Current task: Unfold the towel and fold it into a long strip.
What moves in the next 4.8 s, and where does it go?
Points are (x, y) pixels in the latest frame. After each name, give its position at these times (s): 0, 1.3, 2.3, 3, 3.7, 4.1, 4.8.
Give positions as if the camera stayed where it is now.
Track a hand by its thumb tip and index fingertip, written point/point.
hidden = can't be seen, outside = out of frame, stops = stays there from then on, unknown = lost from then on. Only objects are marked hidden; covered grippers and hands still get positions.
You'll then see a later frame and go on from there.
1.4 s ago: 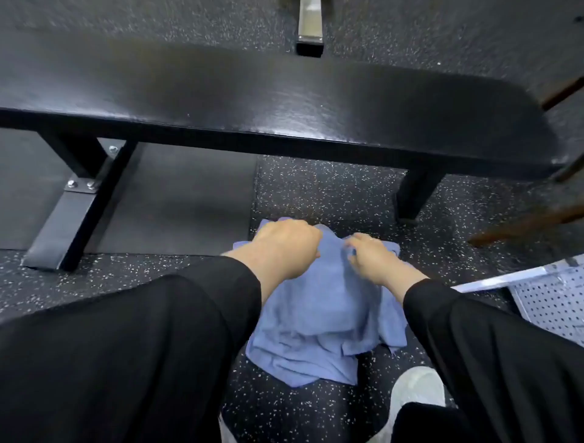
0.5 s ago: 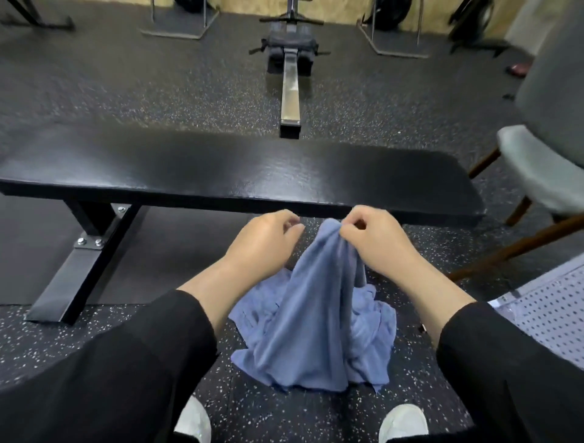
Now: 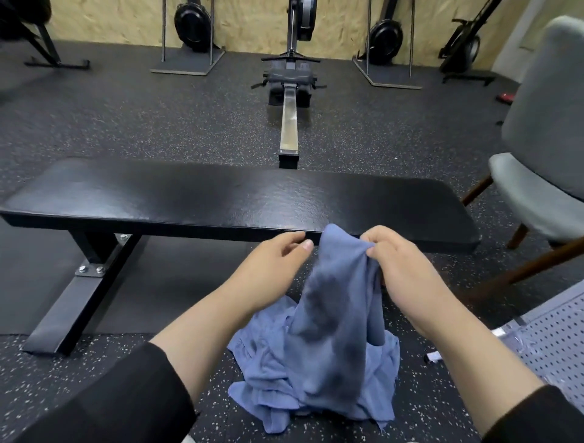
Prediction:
blue yoga towel: (338, 315) (312, 287) (315, 301) (311, 297) (316, 276) (316, 281) (323, 293)
left hand: (311, 240)/(311, 231) (284, 219)/(285, 231) (299, 243)/(300, 244) (301, 259)/(306, 257) (305, 252)/(275, 261) (301, 252)/(291, 262) (314, 271)/(295, 286)
right hand: (370, 248)/(367, 260) (335, 250)/(352, 254) (333, 277)/(334, 277) (335, 279)/(354, 275) (356, 217)/(357, 240) (360, 223)/(355, 208) (350, 216)/(345, 225)

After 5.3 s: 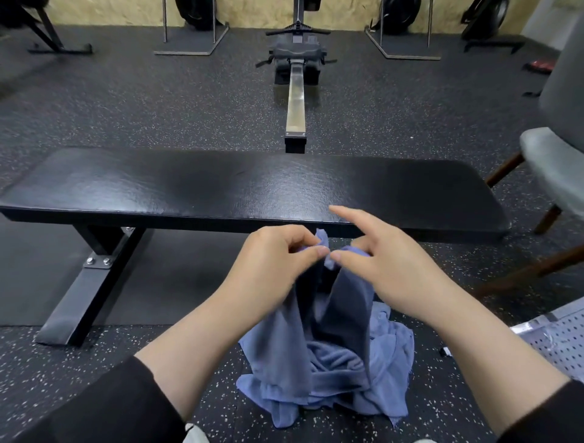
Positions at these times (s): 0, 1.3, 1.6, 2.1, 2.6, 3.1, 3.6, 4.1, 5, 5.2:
blue yoga towel: (315, 315) (313, 328) (333, 297) (330, 310) (322, 300) (322, 276) (308, 307) (318, 303) (327, 299) (332, 302)
left hand: (324, 249)/(321, 259) (326, 244)/(309, 264) (304, 271)/(287, 285) (319, 247)/(313, 261) (308, 258)/(293, 270) (288, 212)/(289, 233) (293, 224)/(283, 253) (327, 237)/(330, 249) (335, 260)/(343, 235) (338, 250)/(326, 260)
right hand: (332, 252)/(326, 208) (317, 261)/(313, 263) (352, 225)/(344, 230) (329, 256)/(322, 219) (348, 239)/(335, 241) (372, 248)/(349, 222) (352, 245)/(349, 243) (334, 244)/(331, 229) (349, 244)/(334, 240) (348, 241)/(337, 242)

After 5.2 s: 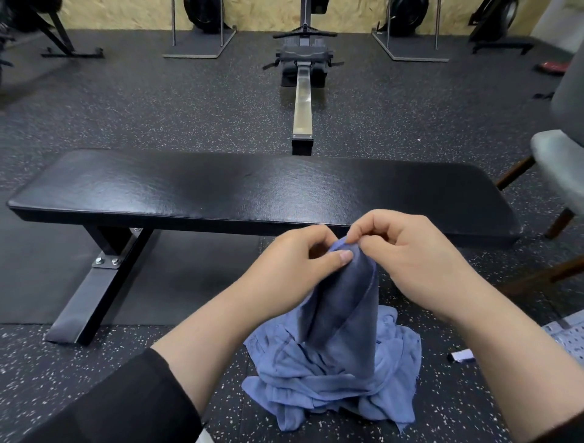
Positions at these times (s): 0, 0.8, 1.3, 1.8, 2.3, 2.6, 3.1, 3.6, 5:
blue yoga towel: (342, 306) (359, 312) (367, 335) (353, 312) (330, 291) (338, 302) (337, 289) (318, 305) (334, 307)
left hand: (348, 253)/(337, 263) (352, 262)/(351, 250) (367, 268)/(370, 270) (271, 267)/(284, 271) (194, 262)/(208, 267) (205, 262)/(230, 255) (204, 229)/(201, 248) (222, 202)/(231, 219) (247, 267)/(249, 269)
right hand: (359, 245)/(348, 245) (364, 235)/(361, 238) (369, 239)/(363, 240) (416, 229)/(412, 231) (463, 238)/(465, 240) (471, 239)/(473, 238) (481, 241)/(479, 238) (459, 262)/(444, 264) (449, 223)/(431, 232)

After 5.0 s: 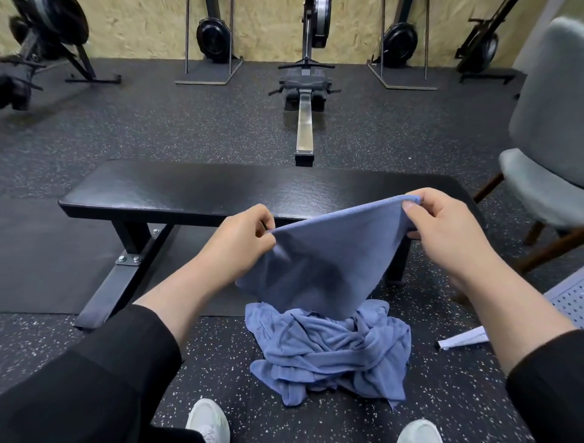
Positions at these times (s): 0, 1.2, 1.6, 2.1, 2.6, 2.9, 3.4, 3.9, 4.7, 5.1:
blue yoga towel: (330, 260) (330, 252) (325, 267) (329, 266) (336, 251) (338, 260) (325, 250) (326, 241) (329, 250) (317, 248)
left hand: (268, 234)/(270, 234) (247, 199)/(239, 212) (284, 208)/(280, 233) (329, 221)/(334, 224) (311, 224)/(324, 215) (318, 236)/(320, 229) (303, 220)/(286, 225) (303, 214)/(301, 192) (312, 209)/(298, 222) (311, 205)/(305, 212)
right hand: (408, 201)/(396, 207) (439, 213)/(426, 220) (380, 231)/(370, 231) (335, 224)/(330, 240) (355, 225)/(341, 225) (354, 222)/(340, 227) (369, 212)/(354, 216) (374, 208)/(360, 211) (340, 212)/(346, 216) (327, 218)/(316, 214)

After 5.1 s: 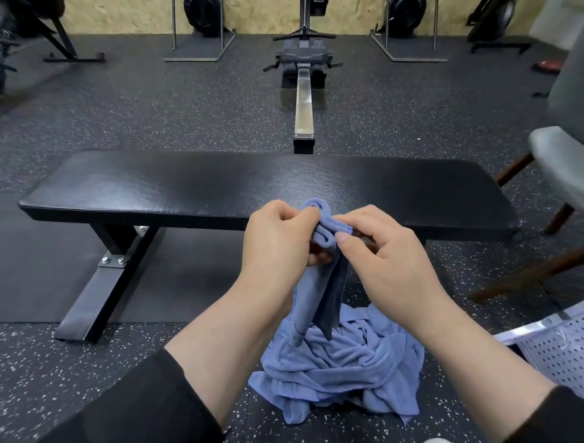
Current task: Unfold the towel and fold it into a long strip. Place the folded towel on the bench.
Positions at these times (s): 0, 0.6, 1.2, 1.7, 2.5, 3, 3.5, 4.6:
blue yoga towel: (322, 274) (340, 267) (317, 255) (310, 273) (311, 204) (306, 178) (310, 183) (309, 187)
left hand: (313, 214)/(306, 225) (339, 218)/(333, 221) (312, 186)/(314, 186) (292, 164)/(296, 168) (299, 146)/(301, 145) (302, 158)/(288, 151) (304, 185)/(299, 174) (316, 321)/(308, 322)
right hand: (336, 234)/(321, 229) (354, 214)/(358, 195) (321, 241)/(320, 241) (319, 264)/(308, 269) (315, 268)/(315, 244) (312, 213)/(325, 194) (319, 210)/(320, 196) (338, 339)/(323, 322)

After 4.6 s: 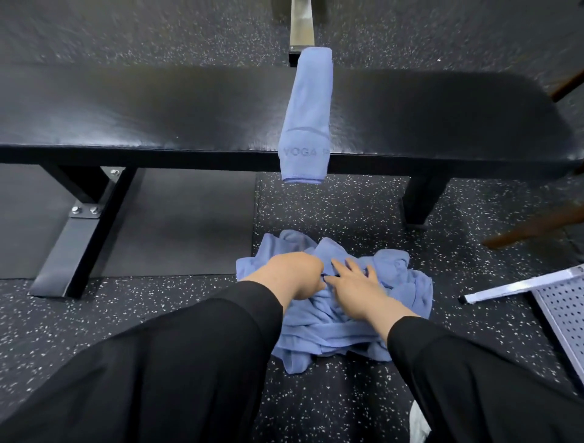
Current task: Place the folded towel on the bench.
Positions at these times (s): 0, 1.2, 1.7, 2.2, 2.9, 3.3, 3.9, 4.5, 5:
blue yoga towel: (328, 283) (445, 278) (373, 243) (404, 246) (359, 194) (396, 220) (373, 268) (398, 206) (375, 296)
left hand: (320, 276)/(310, 276) (407, 192)/(425, 139) (350, 110)/(337, 148) (397, 173)/(371, 201) (262, 76)/(229, 133) (342, 114)/(301, 170) (410, 153)/(373, 167) (341, 133)/(326, 177) (402, 170)/(373, 178)
right hand: (344, 293)/(326, 275) (443, 134)/(442, 167) (406, 161)/(423, 188) (388, 143)/(388, 171) (450, 147)/(467, 157) (467, 99)/(457, 95) (396, 169)/(387, 175) (465, 113)/(465, 122) (390, 183)/(361, 173)

